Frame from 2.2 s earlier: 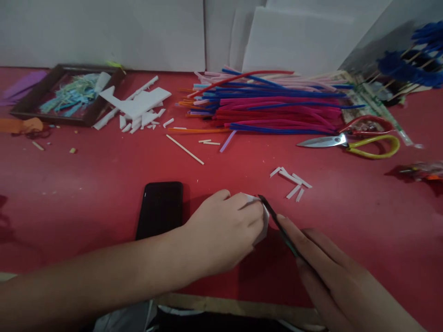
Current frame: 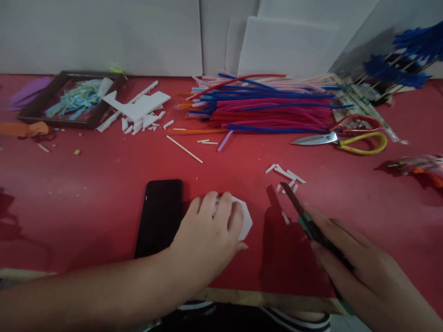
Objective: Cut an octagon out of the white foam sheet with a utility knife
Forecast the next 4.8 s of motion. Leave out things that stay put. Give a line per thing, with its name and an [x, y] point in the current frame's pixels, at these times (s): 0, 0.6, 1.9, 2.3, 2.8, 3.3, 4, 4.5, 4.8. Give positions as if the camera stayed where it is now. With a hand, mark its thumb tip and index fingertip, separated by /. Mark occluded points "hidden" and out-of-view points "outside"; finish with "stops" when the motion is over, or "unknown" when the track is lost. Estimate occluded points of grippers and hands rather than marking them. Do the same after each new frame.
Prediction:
green and black utility knife: [320, 240] [289, 246] [285, 243] [285, 244] [289, 249] [292, 262] [302, 275] [316, 256] [331, 248]
left hand: [239, 241]/[236, 204] [234, 233]/[246, 211] [242, 238]/[251, 215] [240, 237]/[249, 218] [237, 232]/[248, 219] [241, 237]/[250, 218] [235, 234]/[251, 213] [267, 201]/[252, 175] [270, 182]/[271, 185]
right hand: [312, 239]/[295, 205] [290, 246]/[265, 215] [288, 245]/[260, 213] [290, 246]/[259, 214] [294, 251]/[260, 217] [300, 265]/[269, 227] [313, 279]/[284, 237] [311, 256]/[301, 218] [323, 247]/[315, 208]

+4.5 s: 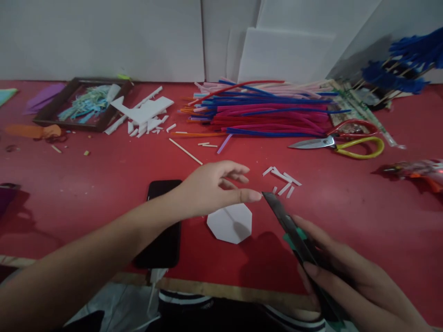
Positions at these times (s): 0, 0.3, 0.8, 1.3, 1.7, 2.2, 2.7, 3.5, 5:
green and black utility knife: [307, 255] [322, 248] [353, 223] [349, 223] [347, 224] [344, 222] [343, 222] [339, 224] [342, 225]
bunch of small white foam offcuts: [283, 180] [283, 180] [288, 186] [295, 189] hidden hidden hidden [137, 120] [137, 120]
left hand: [261, 202]/[249, 177] [266, 185]/[267, 187] [291, 202]/[299, 177] [296, 196]/[295, 187] [290, 190]/[290, 178] [244, 150]/[240, 146] [162, 107]/[160, 93] [216, 143]/[217, 136] [177, 118]/[175, 114]
right hand: [304, 256]/[294, 219] [315, 247]/[308, 210] [346, 219]/[354, 186] [342, 217]/[352, 183] [338, 213]/[340, 184] [340, 215]/[345, 184] [338, 211]/[340, 183] [334, 214]/[331, 185] [335, 219]/[337, 186]

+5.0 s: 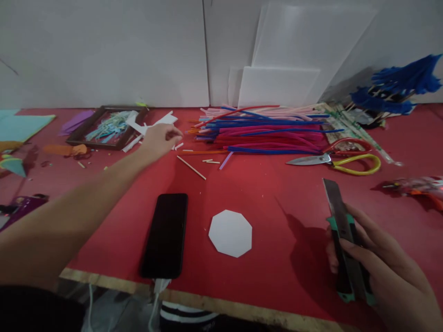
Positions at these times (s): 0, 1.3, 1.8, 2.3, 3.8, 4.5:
white foam octagon: [230, 232] [245, 192] [255, 179] [255, 166] stops
green and black utility knife: [345, 243] [322, 207] stops
left hand: [186, 138]/[184, 135] [235, 211]/[251, 177] [241, 195]/[257, 160] [241, 172]/[235, 162] [222, 141]/[226, 145] [222, 160]/[233, 139]
right hand: [335, 236]/[338, 202] [319, 205]/[317, 202] [262, 189]/[263, 204] [270, 182]/[260, 187] [270, 178]/[267, 185] [268, 178]/[267, 189]

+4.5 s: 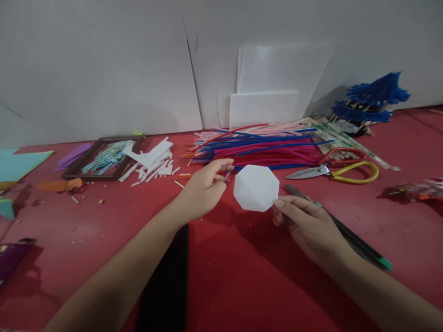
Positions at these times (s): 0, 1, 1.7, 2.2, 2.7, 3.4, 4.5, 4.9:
white foam octagon: [256, 188] [251, 235] [258, 252] stops
green and black utility knife: [339, 228] [326, 223] [300, 268] [298, 266] [297, 265] [293, 265] stops
left hand: [222, 182]/[231, 161] [243, 270]/[245, 225] [259, 289]/[259, 243] [261, 282]/[263, 247] [258, 280]/[264, 248] [257, 283]/[264, 247] [258, 282]/[264, 246] [260, 281]/[264, 246]
right hand: [273, 199]/[273, 210] [316, 224]/[320, 225] [299, 262]/[268, 242] [296, 260]/[262, 240] [295, 261]/[260, 241] stops

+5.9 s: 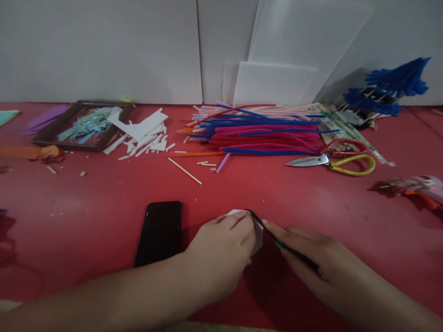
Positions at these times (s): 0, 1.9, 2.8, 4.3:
green and black utility knife: [289, 251] hidden [333, 265] [296, 258]
left hand: [246, 258]/[254, 228] [261, 214]/[265, 209] [186, 151]/[191, 148] [260, 270]/[258, 236]

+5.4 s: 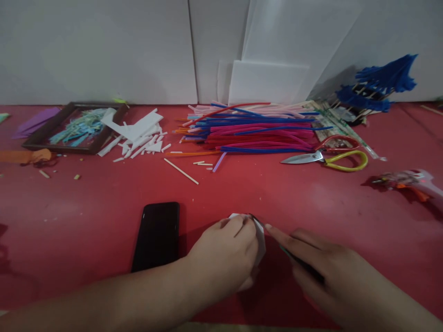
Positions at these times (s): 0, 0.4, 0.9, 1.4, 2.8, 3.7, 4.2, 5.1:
white foam octagon: [252, 240] [252, 240] [252, 240] [252, 240] [252, 240] [252, 240] [260, 260] [233, 209]
green and black utility knife: [294, 257] [292, 254] [297, 261] [312, 280] [339, 254] [326, 219] [321, 204] hidden
left hand: [249, 266]/[257, 231] [250, 263]/[258, 232] [255, 259]/[255, 231] [254, 266]/[253, 229] [256, 220]/[258, 219] [151, 141]/[158, 146] [245, 291]/[265, 254] [237, 232]/[241, 219]
right hand: [295, 256]/[256, 226] [294, 254]/[256, 227] [297, 258]/[255, 229] [316, 279]/[270, 242] [325, 230]/[307, 203] unknown

